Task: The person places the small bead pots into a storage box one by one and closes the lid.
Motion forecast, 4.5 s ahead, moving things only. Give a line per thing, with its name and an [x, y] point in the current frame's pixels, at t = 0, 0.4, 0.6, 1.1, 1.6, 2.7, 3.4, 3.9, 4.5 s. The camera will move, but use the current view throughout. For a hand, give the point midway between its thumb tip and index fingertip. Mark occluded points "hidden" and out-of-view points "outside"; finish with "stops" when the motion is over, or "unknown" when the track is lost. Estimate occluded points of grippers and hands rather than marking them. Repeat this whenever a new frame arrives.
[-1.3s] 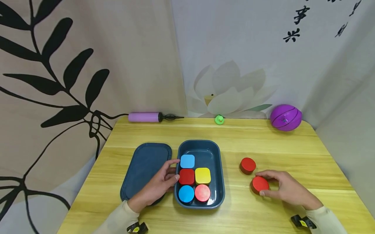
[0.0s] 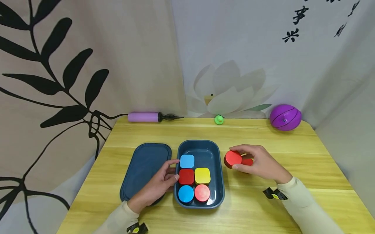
red round bead pot: [233, 159] [217, 155] [211, 155] [203, 158] [200, 161] stops
right hand: [228, 158] [211, 155] [205, 155] [196, 157] [195, 162] [208, 149] [236, 152] [240, 163] [241, 164]

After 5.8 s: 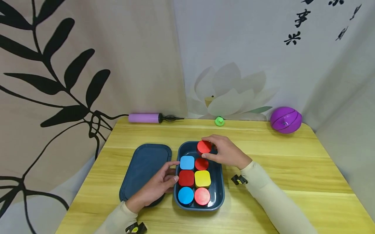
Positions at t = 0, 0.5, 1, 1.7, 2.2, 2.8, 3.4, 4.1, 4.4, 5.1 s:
red round bead pot: [204, 148] [193, 148] [191, 150] [189, 152] [194, 149] stops
dark blue box lid: [145, 173] [145, 173] [145, 173] [145, 173] [145, 173] [145, 173] [145, 173] [147, 173] [142, 174] [136, 171]
left hand: [175, 169] [176, 169] [176, 169] [175, 168] [179, 165] [157, 168] [122, 166] [124, 171] [121, 171] [113, 171]
right hand: [198, 148] [188, 148] [187, 152] [188, 152] [190, 153] [160, 163] [146, 170] [158, 170] stops

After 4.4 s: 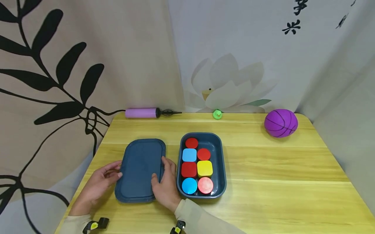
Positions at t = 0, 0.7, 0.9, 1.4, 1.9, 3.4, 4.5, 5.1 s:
dark blue box lid: [141, 170] [135, 167] [139, 165] [163, 160] [180, 159] [190, 143] [193, 162] [199, 167]
left hand: [120, 167] [111, 167] [115, 165] [135, 160] [152, 159] [158, 150] [163, 150] [172, 158]
right hand: [155, 163] [156, 163] [161, 160] [186, 153] [201, 149] [214, 144] [210, 150] [215, 158]

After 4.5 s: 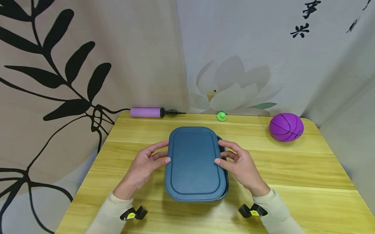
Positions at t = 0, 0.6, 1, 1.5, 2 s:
dark blue box lid: [195, 163] [201, 168] stops
left hand: [166, 150] [175, 158] [180, 157] stops
right hand: [213, 151] [218, 160] stops

